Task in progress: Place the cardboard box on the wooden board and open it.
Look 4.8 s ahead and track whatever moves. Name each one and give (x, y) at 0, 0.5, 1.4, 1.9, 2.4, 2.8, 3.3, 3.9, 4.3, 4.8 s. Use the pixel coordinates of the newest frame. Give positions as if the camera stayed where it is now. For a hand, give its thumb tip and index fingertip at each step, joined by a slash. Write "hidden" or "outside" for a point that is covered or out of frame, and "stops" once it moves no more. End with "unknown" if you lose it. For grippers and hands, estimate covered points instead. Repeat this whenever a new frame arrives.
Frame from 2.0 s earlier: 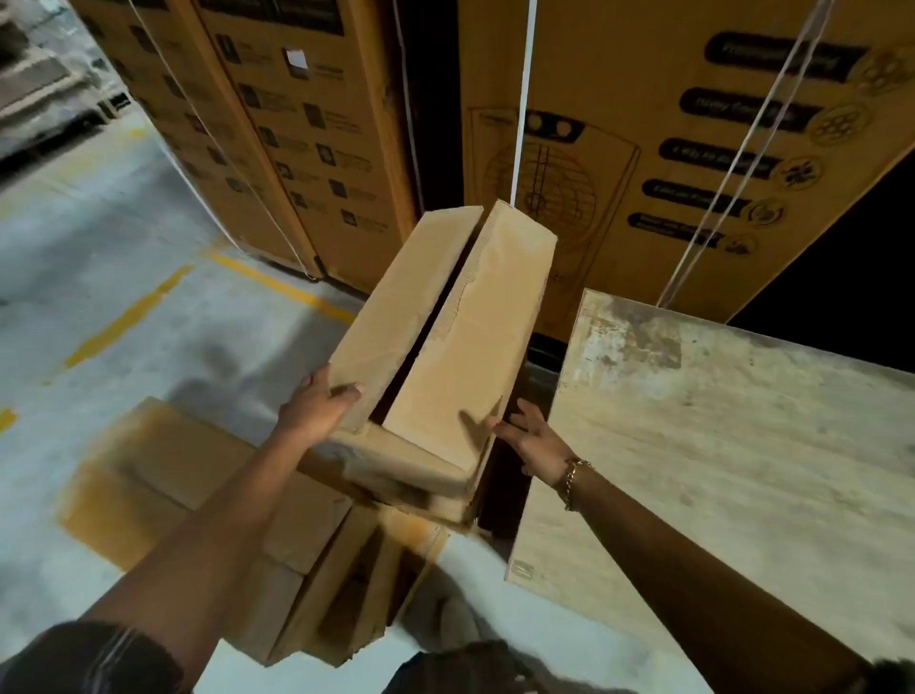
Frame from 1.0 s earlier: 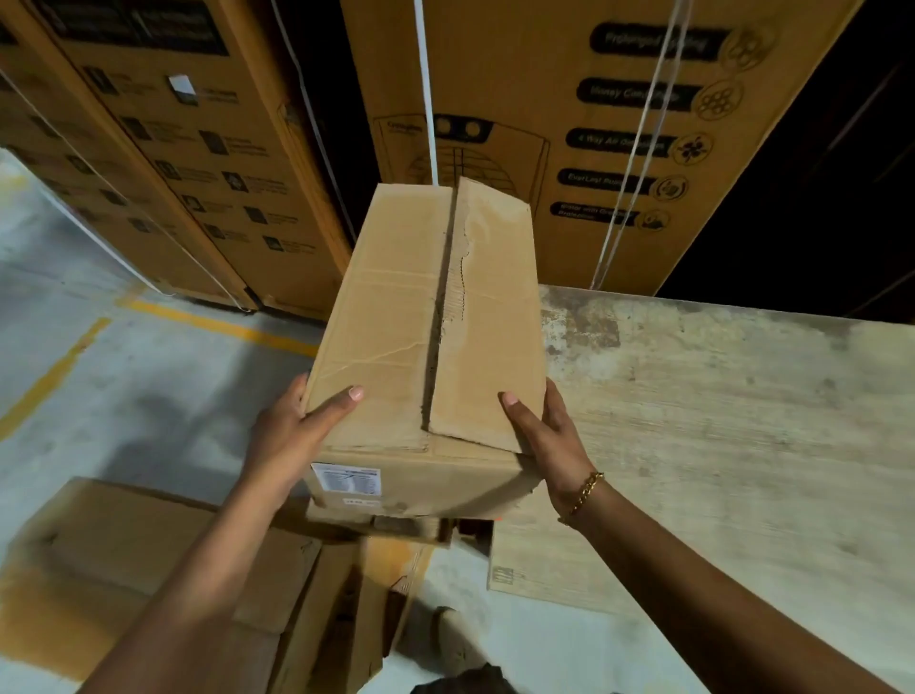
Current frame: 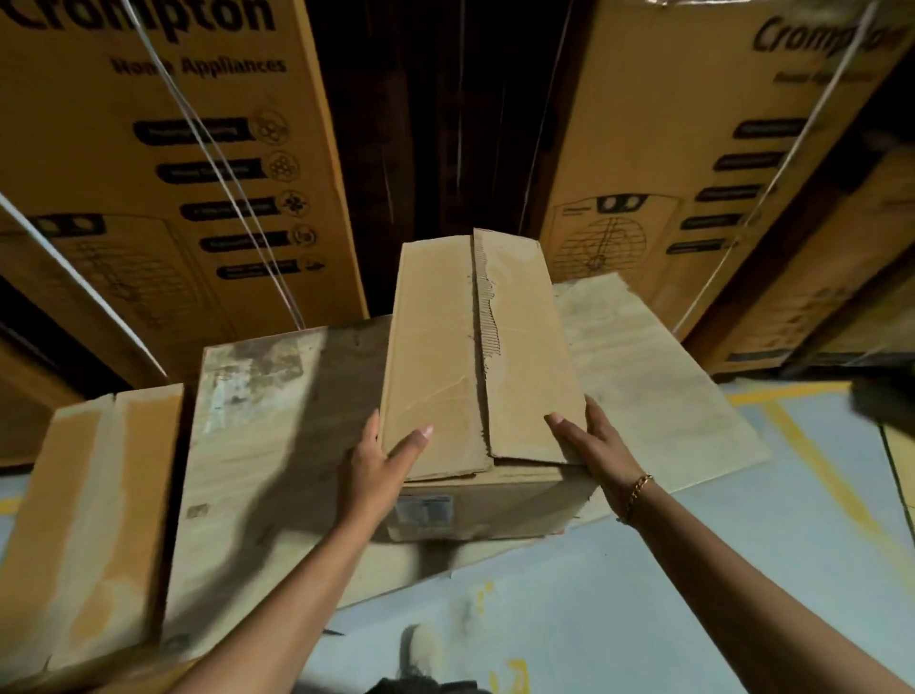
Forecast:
tan cardboard box with Mi logo and orange tape: (479, 379) (477, 358) (498, 369) (477, 366) (487, 374) (492, 370) (484, 372) (474, 378) (483, 385) (489, 358)
left hand: (430, 426)/(381, 410) (457, 394)/(448, 348) (514, 389)/(472, 337) (317, 360)/(302, 319) (419, 375)/(379, 368) (423, 329)/(416, 382) (443, 500)/(397, 390) (429, 346)/(389, 304) (404, 343)/(389, 298) (402, 348)/(385, 303)
right hand: (547, 417)/(562, 395) (479, 388)/(483, 362) (578, 398)/(592, 403) (572, 402)/(591, 411) (584, 400)/(595, 405) (624, 405)/(618, 415) (556, 501)/(592, 399) (555, 501)/(593, 395) (534, 327)/(570, 298) (523, 229)/(556, 195)

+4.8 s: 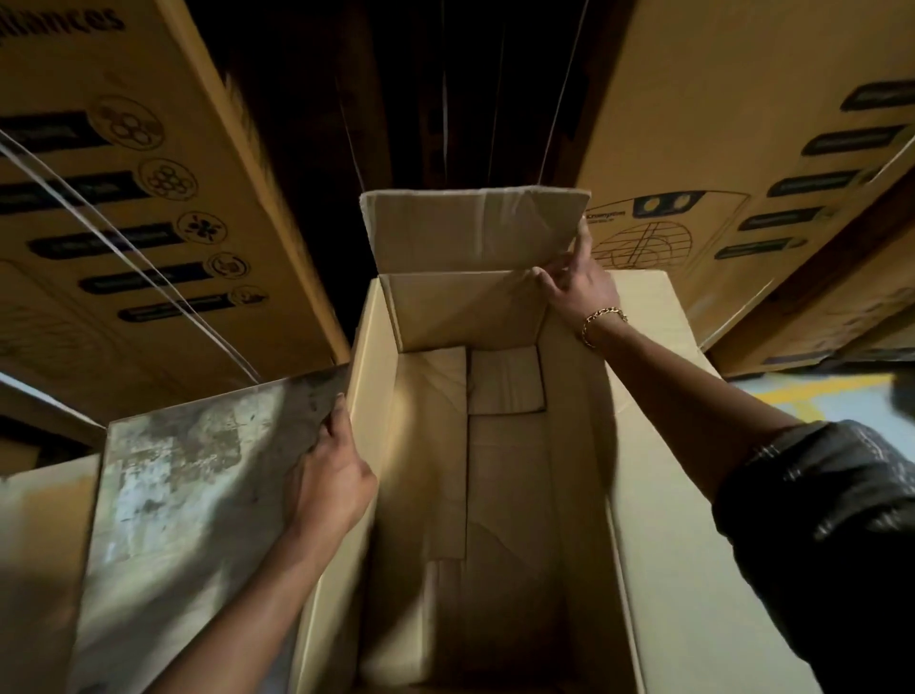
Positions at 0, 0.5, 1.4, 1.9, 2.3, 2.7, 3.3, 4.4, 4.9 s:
tan cardboard box with Mi logo and orange tape: (486, 479) (483, 482) (477, 540) (620, 587) (580, 644) (619, 629) (480, 608) (428, 588) (462, 644)
left hand: (360, 463)/(333, 396) (362, 461)/(333, 394) (349, 659)/(332, 577) (510, 677)/(494, 649) outside/(437, 621) (551, 644)/(471, 590) outside/(323, 670) outside/(434, 555) outside/(434, 556)
right hand: (534, 269)/(585, 217) (528, 296)/(541, 272) outside/(635, 614) outside/(704, 642) outside outside/(746, 679) outside (446, 658)/(514, 556) (606, 653)/(577, 589)

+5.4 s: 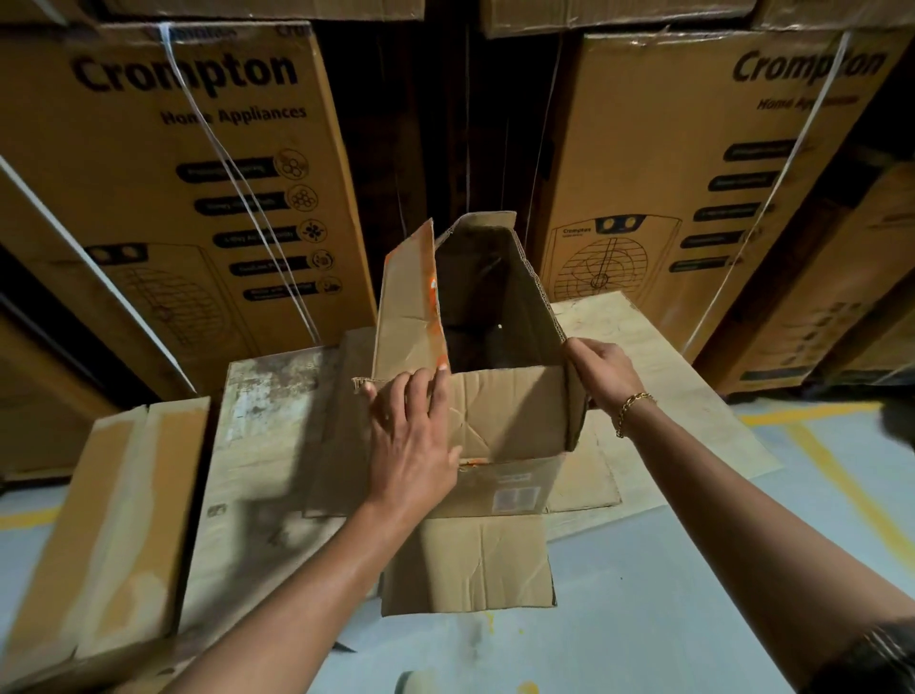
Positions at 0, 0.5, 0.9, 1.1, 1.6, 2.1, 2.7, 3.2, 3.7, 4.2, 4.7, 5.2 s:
tan cardboard box with Mi logo and orange tape: (472, 393) (469, 406) (483, 389) (476, 394) (455, 357) (468, 331) (467, 337) (476, 366) (472, 474) (471, 496) (480, 485) (483, 480)
left hand: (461, 455)/(436, 369) (442, 513)/(416, 525) (409, 442)/(356, 442) (379, 419)/(366, 444) (330, 310)/(328, 368) (519, 420)/(522, 370) (400, 432)/(421, 343) (372, 452)/(415, 389) (347, 574)/(411, 536) (271, 623)/(341, 582) (331, 587)/(315, 561) (344, 504)/(330, 519)
right hand: (564, 344)/(556, 365) (543, 373)/(545, 362) (629, 381)/(616, 392) (578, 429)/(571, 431) (525, 397)/(511, 412) (596, 458)/(583, 461) (516, 454)/(530, 381) (516, 493)/(521, 424) (545, 632)/(522, 570) (554, 693)/(520, 624) (569, 656)/(600, 677) (612, 615)/(623, 653)

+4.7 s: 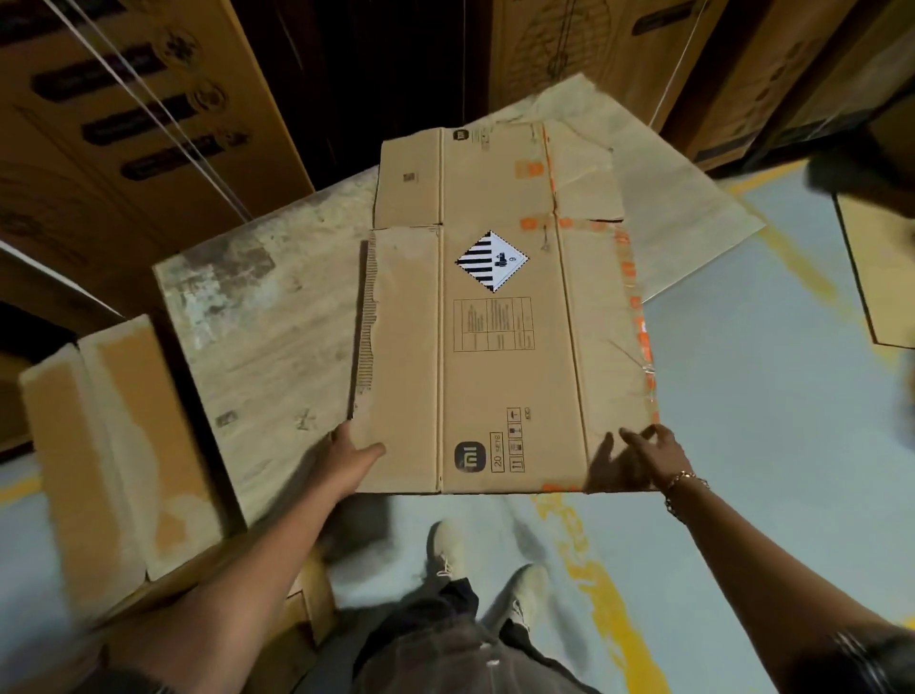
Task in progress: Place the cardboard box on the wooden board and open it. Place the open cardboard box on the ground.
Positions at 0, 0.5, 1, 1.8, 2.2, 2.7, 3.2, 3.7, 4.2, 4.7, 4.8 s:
tan cardboard box with Mi logo and orange tape: (500, 315) (502, 314) (740, 279) outside (908, 247) (779, 273) (685, 296) (666, 305) stops
left hand: (386, 446)/(357, 431) (372, 370)/(359, 389) (617, 324)/(594, 343) (856, 251)/(822, 273) (863, 264)/(829, 281) (768, 301)/(757, 316) (684, 333)/(674, 339) (682, 351)/(659, 360) (814, 269)/(779, 257) (819, 281)/(763, 268) (784, 309)/(724, 297)
right hand: (615, 432)/(639, 439) (654, 388)/(665, 414) outside outside outside outside (773, 293)/(779, 299) (762, 315)/(772, 312) (855, 252)/(849, 247) (872, 225)/(844, 215) (840, 236)/(812, 224)

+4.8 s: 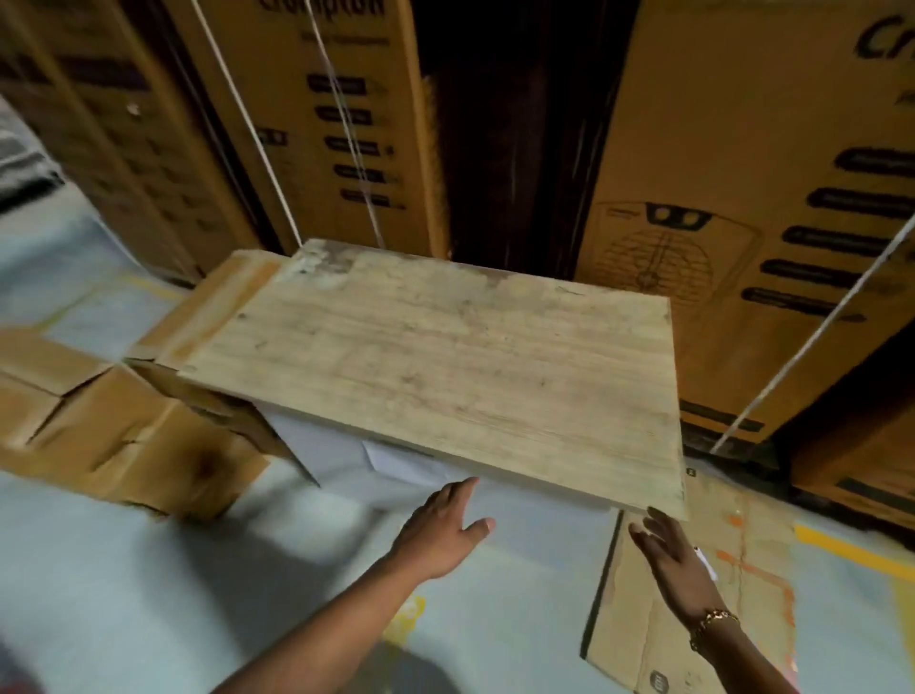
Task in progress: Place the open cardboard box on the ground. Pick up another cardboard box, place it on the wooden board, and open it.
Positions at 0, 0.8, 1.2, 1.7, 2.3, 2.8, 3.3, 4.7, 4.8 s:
orange-brown cardboard box with torn tape marks: (203, 310) (203, 310) (203, 310) (203, 310) (210, 305) (166, 234) (192, 219) (397, 283) (389, 278)
left hand: (489, 514)/(473, 470) (152, 372)/(143, 366) (97, 338)/(93, 340) (110, 305)/(114, 312) (163, 314)/(168, 328) (114, 246)/(121, 255) (122, 214)/(152, 226) (361, 281)/(363, 275) (357, 277)/(362, 269)
right hand: (628, 527)/(643, 511) (297, 354)/(300, 347) (202, 311)/(198, 308) (154, 297)/(182, 303) (214, 325)/(234, 341) (172, 248)/(203, 252) (199, 236)/(231, 240) (352, 290)/(380, 290) (365, 265)/(395, 264)

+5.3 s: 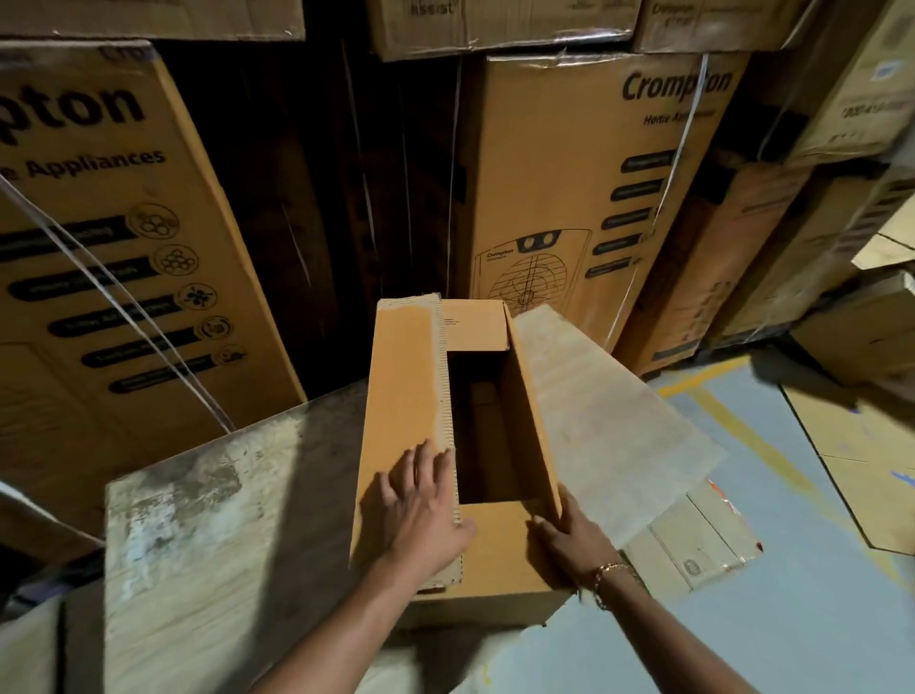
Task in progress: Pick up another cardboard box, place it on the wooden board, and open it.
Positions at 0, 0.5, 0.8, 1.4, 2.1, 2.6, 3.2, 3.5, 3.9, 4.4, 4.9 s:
orange-brown cardboard box with torn tape marks: (457, 458) (445, 466) (487, 462) (493, 471) (487, 463) (488, 464) (487, 447) (481, 436) (483, 450) (482, 454) (492, 471)
left hand: (478, 509)/(450, 443) (356, 504)/(314, 491) (438, 514)/(380, 490) (445, 510)/(442, 525) (465, 583)/(380, 514) (404, 418)/(376, 385) (397, 424)/(374, 388) (396, 424)/(375, 389) (393, 423)/(376, 391) (397, 422)/(380, 401) (421, 557)/(400, 531)
right hand: (533, 518)/(557, 485) (538, 515)/(561, 482) (579, 489)/(590, 465) (617, 502)/(609, 495) (571, 591)/(600, 487) (562, 558)/(593, 470) (468, 379)/(478, 346) (471, 320)/(471, 281) (478, 320)/(478, 299) (544, 423)/(549, 382) (600, 521)/(586, 478)

